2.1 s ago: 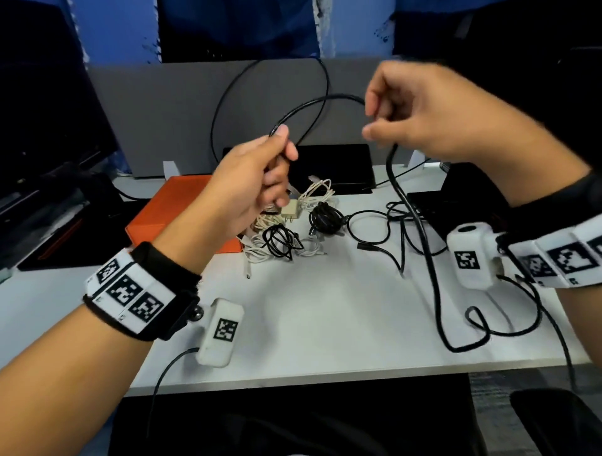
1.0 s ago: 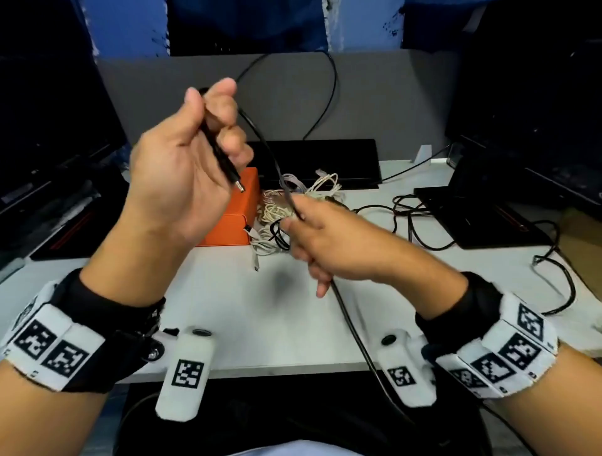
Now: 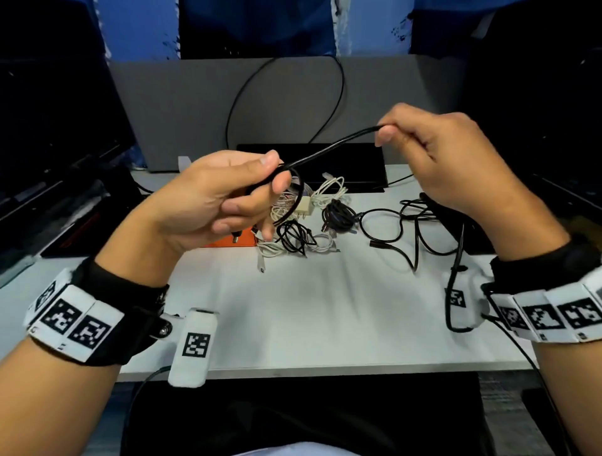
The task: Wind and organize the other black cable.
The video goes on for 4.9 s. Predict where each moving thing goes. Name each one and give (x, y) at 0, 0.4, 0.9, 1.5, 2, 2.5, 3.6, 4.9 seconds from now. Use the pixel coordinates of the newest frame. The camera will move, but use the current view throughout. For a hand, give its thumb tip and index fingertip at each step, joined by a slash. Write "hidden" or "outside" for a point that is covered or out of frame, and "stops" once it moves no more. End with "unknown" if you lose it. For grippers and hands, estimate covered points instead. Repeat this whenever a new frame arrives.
long black cable with barrel plug: (329, 149) (321, 124) (268, 204) (313, 187) (267, 222) (285, 172) (228, 144) (289, 190)
left hand: (278, 158)/(282, 192) (254, 132)/(288, 134) (285, 165)/(292, 186) (281, 153)/(300, 178) (268, 134)/(283, 124) (276, 173)/(291, 207) (215, 107)/(258, 94) (302, 155)/(311, 206)
right hand: (383, 127)/(381, 140) (379, 150)/(373, 156) (301, 191)/(283, 143) (320, 151)/(324, 173) (275, 272)/(289, 283) (292, 175)/(295, 170) (266, 242)/(274, 253) (317, 132)/(307, 192)

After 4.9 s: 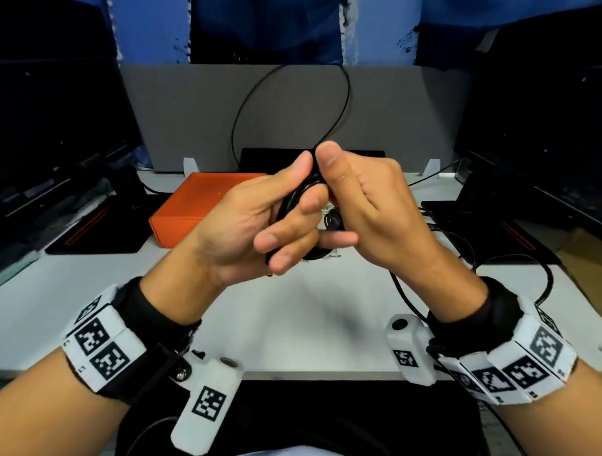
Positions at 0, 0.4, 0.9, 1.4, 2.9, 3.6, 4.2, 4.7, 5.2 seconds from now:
long black cable with barrel plug: (296, 196) (206, 119) (285, 144) (304, 193) (272, 208) (299, 215) (263, 135) (282, 202) (277, 192)
left hand: (309, 162)/(317, 212) (177, 90)/(220, 87) (263, 147)/(273, 171) (302, 161)/(296, 194) (297, 183)/(320, 224) (331, 171)/(320, 213) (281, 133)/(316, 153) (297, 162)/(324, 193) (296, 162)/(321, 192)
right hand: (326, 141)/(313, 198) (285, 251)/(291, 260) (297, 238)/(308, 241) (313, 169)/(296, 168) (301, 176)/(304, 205) (342, 126)/(327, 209) (274, 258)/(285, 283) (313, 199)/(331, 196) (315, 202)/(341, 202)

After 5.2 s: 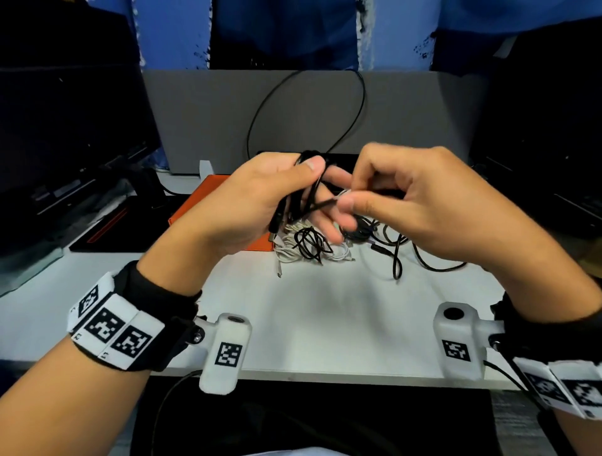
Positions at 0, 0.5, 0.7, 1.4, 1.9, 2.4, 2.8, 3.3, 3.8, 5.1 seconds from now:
long black cable with barrel plug: (301, 196) (295, 216) (310, 206) (336, 226) (380, 177) (270, 121) (281, 175) (297, 206) (366, 203) (278, 151)
left hand: (321, 167)/(344, 197) (325, 191)/(352, 233) (334, 165)/(347, 228) (356, 180)/(353, 229) (340, 142)/(352, 171) (291, 132)/(299, 121) (288, 137)/(315, 147) (325, 182)/(344, 222) (350, 168)/(354, 208) (272, 118)/(302, 122)
right hand: (339, 206)/(364, 207) (324, 183)/(340, 186) (335, 157)/(333, 219) (355, 140)/(366, 220) (374, 119)/(361, 194) (295, 244)/(319, 263) (329, 233)/(324, 243) (328, 177)/(324, 189) (368, 131)/(356, 204) (322, 236)/(365, 249)

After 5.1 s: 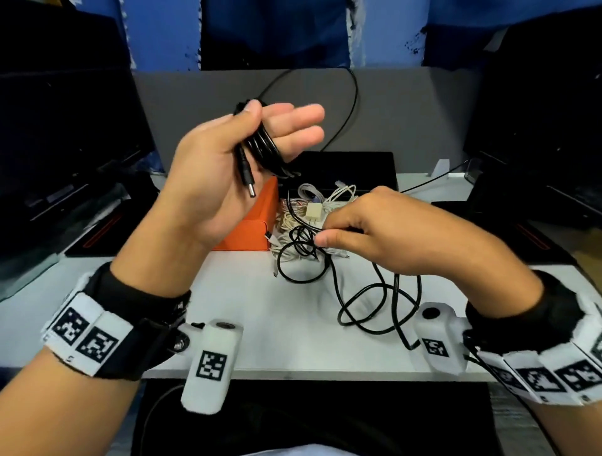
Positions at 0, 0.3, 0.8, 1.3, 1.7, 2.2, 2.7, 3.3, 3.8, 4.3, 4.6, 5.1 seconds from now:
long black cable with barrel plug: (266, 150) (310, 209) (187, 98) (234, 138) (341, 232) (339, 190) (326, 179) (317, 191) (309, 226) (321, 222) (329, 218) (283, 167)
left hand: (259, 118)/(291, 121) (329, 220)/(313, 250) (219, 91)/(207, 128) (241, 117)/(244, 137) (318, 162)/(325, 206) (330, 177)/(341, 210) (290, 140)/(318, 157) (328, 196)/(316, 209) (324, 202)/(322, 237) (339, 191)/(339, 225) (337, 187)/(348, 225) (261, 126)/(273, 135)
right hand: (313, 235)/(357, 246) (315, 241)/(344, 227) (418, 212)/(402, 220) (386, 170)/(386, 152) (335, 153)/(320, 191) (349, 138)/(336, 175) (357, 142)/(330, 188) (316, 241)/(322, 252) (315, 201)/(316, 195) (350, 149)/(340, 210) (353, 137)/(341, 186) (330, 183)/(333, 204)

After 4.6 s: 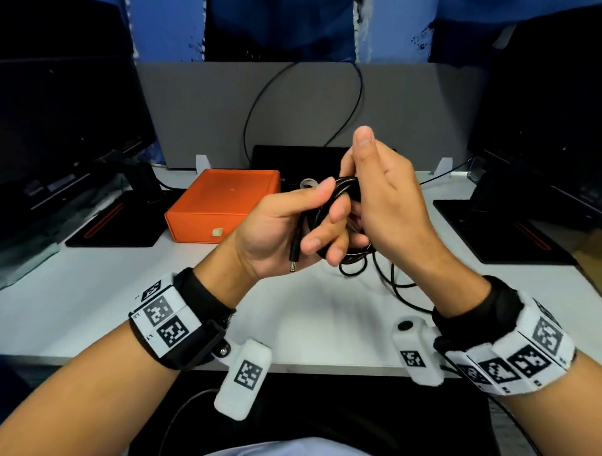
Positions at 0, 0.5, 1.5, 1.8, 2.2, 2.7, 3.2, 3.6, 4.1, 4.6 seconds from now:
long black cable with barrel plug: (334, 212) (288, 159) (315, 206) (340, 215) (334, 219) (262, 162) (321, 202) (336, 194) (277, 133) (330, 210)
left hand: (343, 181)/(354, 219) (267, 118)/(280, 126) (318, 188)/(310, 216) (337, 177)/(325, 207) (345, 188)/(332, 222) (242, 113)/(266, 126) (315, 152)/(334, 222) (315, 143)/(335, 174) (297, 140)/(292, 156) (339, 187)/(330, 216)
right hand: (361, 131)/(347, 180) (335, 177)/(337, 199) (334, 164)/(334, 162) (344, 149)/(339, 186) (339, 142)/(339, 199) (310, 223)/(313, 244) (344, 157)/(355, 158) (357, 131)/(330, 180) (296, 220)/(307, 239) (332, 153)/(321, 189)

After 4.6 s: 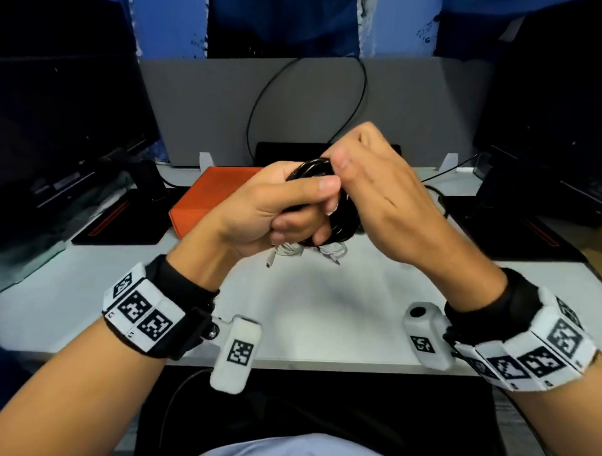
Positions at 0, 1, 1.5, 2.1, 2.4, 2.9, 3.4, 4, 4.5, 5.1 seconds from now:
long black cable with barrel plug: (334, 207) (269, 135) (308, 199) (332, 212) (333, 206) (339, 185) (343, 176) (344, 202) (353, 194) (330, 210)
left hand: (343, 183)/(334, 212) (288, 137)/(295, 162) (321, 152)/(327, 228) (337, 166)/(324, 202) (336, 179)/(329, 193) (336, 154)/(332, 170) (356, 217)/(336, 127) (316, 167)/(325, 172) (325, 155)/(328, 177) (327, 188)/(320, 178)
right hand: (336, 149)/(325, 185) (302, 230)/(307, 238) (323, 179)/(353, 173) (337, 145)/(346, 191) (334, 146)/(344, 191) (344, 148)/(341, 170) (355, 138)/(339, 165) (337, 174)/(347, 184) (347, 170)/(355, 174) (321, 178)/(330, 192)

